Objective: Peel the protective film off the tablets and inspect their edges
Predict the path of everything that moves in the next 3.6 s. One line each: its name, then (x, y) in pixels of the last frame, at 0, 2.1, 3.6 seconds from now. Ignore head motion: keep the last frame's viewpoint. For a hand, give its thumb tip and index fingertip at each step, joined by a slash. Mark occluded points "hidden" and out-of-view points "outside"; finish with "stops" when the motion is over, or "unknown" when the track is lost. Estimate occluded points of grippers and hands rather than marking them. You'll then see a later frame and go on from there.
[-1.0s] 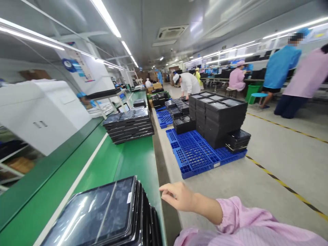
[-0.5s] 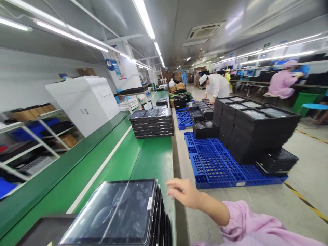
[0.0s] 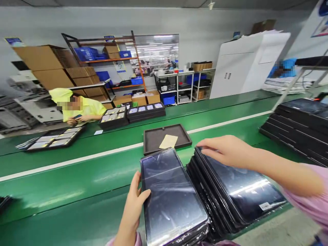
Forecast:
black tablet with protective film: (172, 193) (167, 189) (194, 140)
black tablet with protective film: (241, 184) (241, 184) (242, 157)
left hand: (149, 183)/(139, 170) (150, 170)/(142, 162) unknown
right hand: (212, 156)/(206, 148) (190, 221)/(177, 210) (273, 176)/(258, 172)

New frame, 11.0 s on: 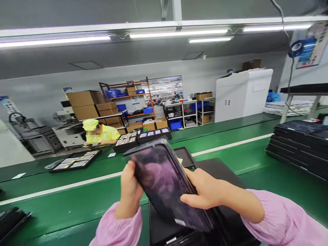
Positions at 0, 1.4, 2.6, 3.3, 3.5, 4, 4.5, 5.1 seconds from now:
black tablet with protective film: (167, 188) (169, 184) (172, 195) (175, 198) (175, 196) (174, 192) (160, 190) (156, 184)
black tablet with protective film: hidden (173, 183) (178, 193) (183, 195) (184, 192) (182, 190) (178, 191) (202, 199)
left hand: (135, 162)/(141, 163) (160, 155)/(160, 153) (164, 154)/(162, 151) (166, 155)/(164, 150) (167, 156)/(164, 149) (166, 157)/(164, 150) (160, 159)/(160, 151) (147, 164)/(149, 156)
right hand: (180, 200)/(171, 178) (163, 156)/(162, 155) (165, 157)/(163, 153) (166, 158)/(162, 153) (167, 158)/(162, 154) (167, 159)/(162, 153) (172, 158)/(167, 151) (195, 166)/(190, 157)

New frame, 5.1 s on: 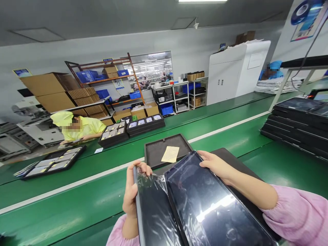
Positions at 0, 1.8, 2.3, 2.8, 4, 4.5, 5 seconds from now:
black tablet with protective film: (155, 212) hidden hidden (70, 225) outside outside outside
black tablet with protective film: (213, 205) (192, 196) stops
yellow paper slip: (170, 154) (166, 155) (159, 151) (151, 156) (93, 189) stops
right hand: (201, 166)/(192, 152) (160, 162)/(164, 160) (158, 159)/(160, 159) (143, 161)/(145, 163) outside outside outside

